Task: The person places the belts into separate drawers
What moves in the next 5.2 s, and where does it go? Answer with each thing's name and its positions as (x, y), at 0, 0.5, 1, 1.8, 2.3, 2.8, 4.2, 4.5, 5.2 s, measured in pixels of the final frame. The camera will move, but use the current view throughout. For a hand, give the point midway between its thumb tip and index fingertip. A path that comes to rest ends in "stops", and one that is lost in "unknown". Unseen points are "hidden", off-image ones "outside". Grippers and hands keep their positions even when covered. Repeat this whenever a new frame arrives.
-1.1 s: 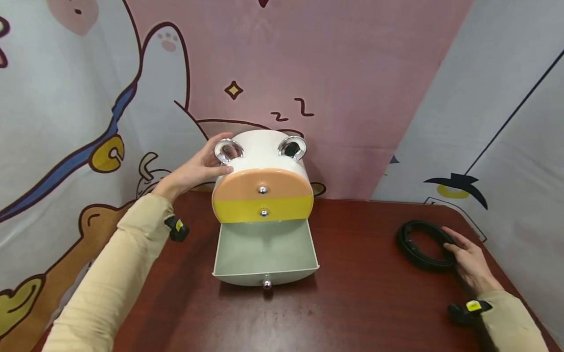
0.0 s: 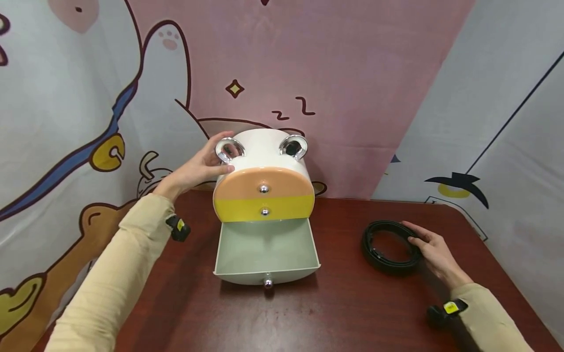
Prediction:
coiled black belt: (393, 246) (375, 243) (360, 241) (332, 242) (313, 245) (298, 247) (270, 247) stops
right hand: (413, 229) (392, 224) (375, 221) (348, 219) (330, 222) (313, 222) (288, 231) (290, 231) (288, 256)

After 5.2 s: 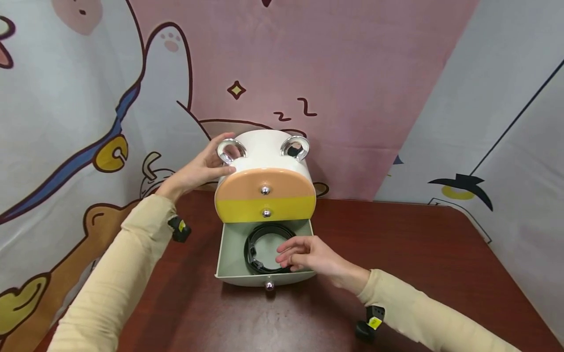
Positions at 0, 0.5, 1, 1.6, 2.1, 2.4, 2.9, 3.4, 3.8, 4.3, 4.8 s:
coiled black belt: (271, 248) (271, 248) (271, 248) (271, 248) (272, 245) (272, 240) (271, 234) (272, 230) (271, 228) (270, 223) hidden
pale green drawer with silver knob: (267, 256) (267, 256) (267, 256) (268, 256) (270, 252) (269, 248) (268, 244) (267, 237) (267, 234) (267, 230) (266, 229)
right hand: (289, 257) (289, 283) (286, 302) (277, 297) (275, 284) (275, 273) (272, 266) (271, 254) (270, 249) (270, 241) (270, 237)

